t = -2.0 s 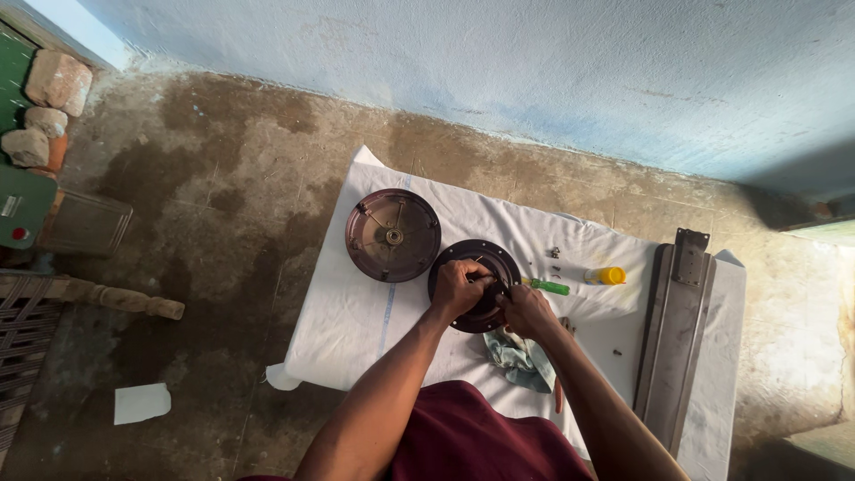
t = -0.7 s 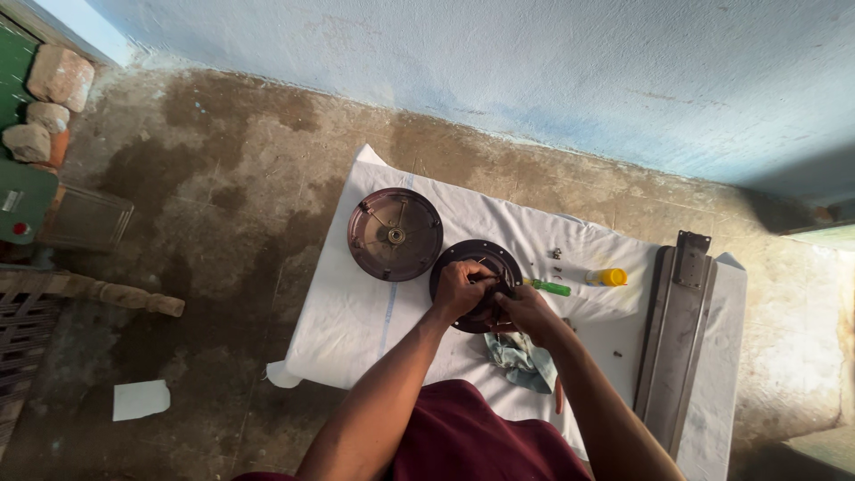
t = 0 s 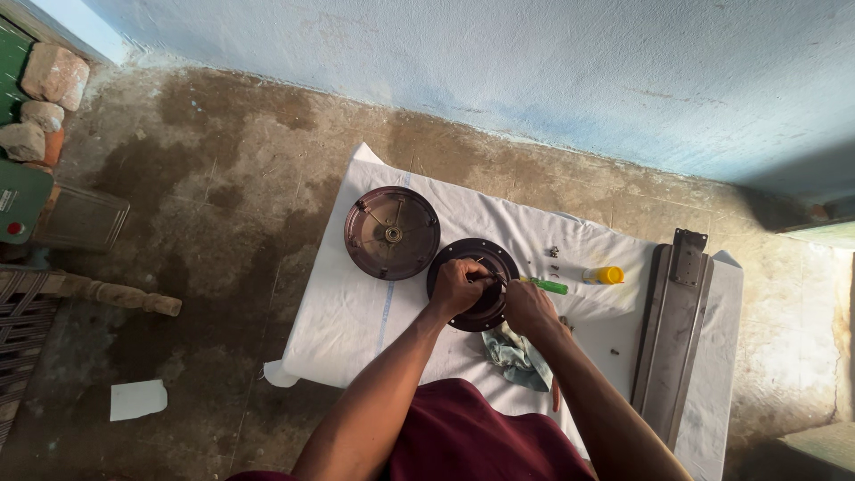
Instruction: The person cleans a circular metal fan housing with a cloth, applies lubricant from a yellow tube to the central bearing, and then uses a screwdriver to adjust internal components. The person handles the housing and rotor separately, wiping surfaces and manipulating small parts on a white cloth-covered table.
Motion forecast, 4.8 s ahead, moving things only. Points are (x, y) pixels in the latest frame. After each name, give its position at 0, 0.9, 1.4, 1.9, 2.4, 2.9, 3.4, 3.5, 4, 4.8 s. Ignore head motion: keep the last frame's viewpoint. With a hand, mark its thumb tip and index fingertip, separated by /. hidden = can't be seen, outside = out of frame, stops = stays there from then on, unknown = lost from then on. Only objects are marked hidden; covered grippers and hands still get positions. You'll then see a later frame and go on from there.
black wire stripper: (506, 290) (539, 287) (509, 286) (490, 286) stops
left hand: (490, 279)/(490, 274) (477, 268)/(480, 256) (482, 265)/(474, 250) (480, 268)/(473, 253) (484, 270)/(479, 256) stops
right hand: (508, 300)/(512, 307) (527, 296)/(519, 287) (504, 290)/(495, 288) (488, 296)/(493, 305) (491, 291)/(493, 294) (491, 288)/(497, 293) (489, 289)/(497, 299) (491, 291)/(497, 302) (487, 291)/(502, 301) (492, 292)/(506, 296)

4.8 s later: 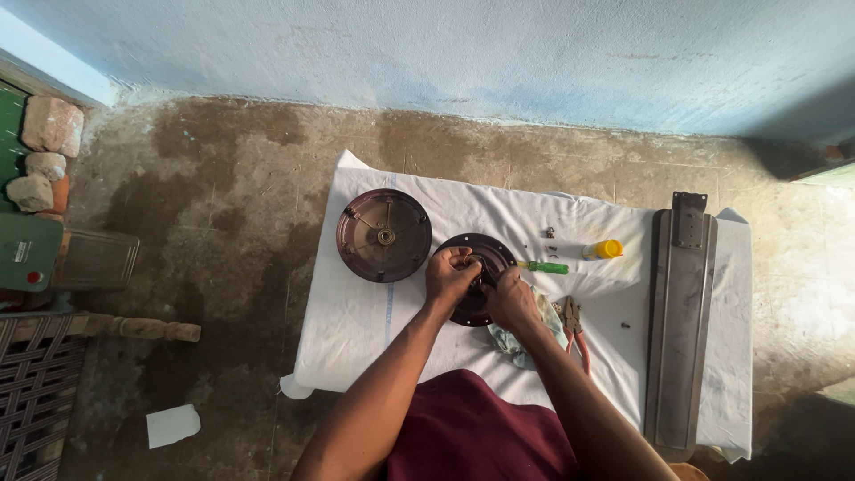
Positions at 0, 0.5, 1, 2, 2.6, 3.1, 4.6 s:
black wire stripper: (490, 278) (489, 282) (492, 283) (491, 285) (489, 286) (520, 272) (491, 277)
right hand: (485, 285)/(501, 287) (485, 288)/(483, 294) (489, 293)/(491, 292) (495, 294)/(496, 304) (496, 292)/(497, 301) (519, 278)/(520, 286) (504, 295)/(506, 277)

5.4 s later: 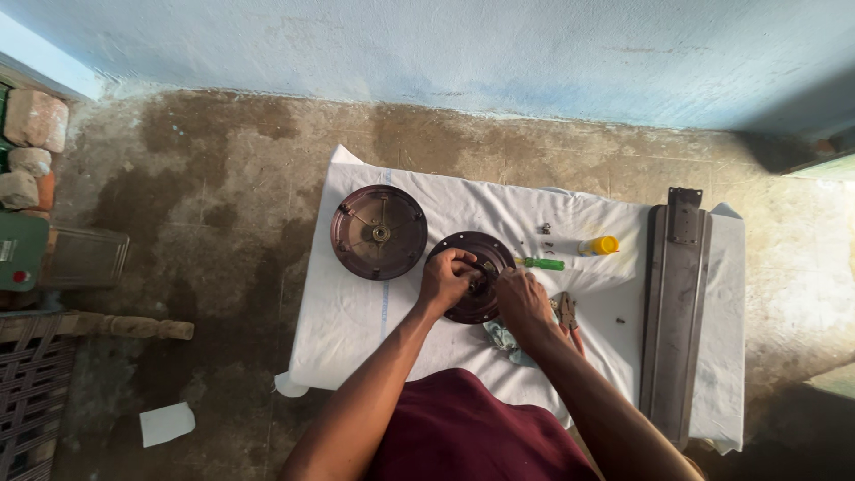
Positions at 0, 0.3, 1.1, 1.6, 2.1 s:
black wire stripper: (493, 275) (490, 275) (536, 271) (574, 279) (589, 292)
left hand: (476, 274)/(471, 262) (476, 274)/(474, 265) (468, 271)/(471, 262) (477, 265)/(476, 257) (494, 260)/(486, 252)
right hand: (506, 291)/(508, 288) (505, 286)/(508, 285) (527, 281)/(531, 279) (562, 291)/(555, 271) (581, 302)/(575, 290)

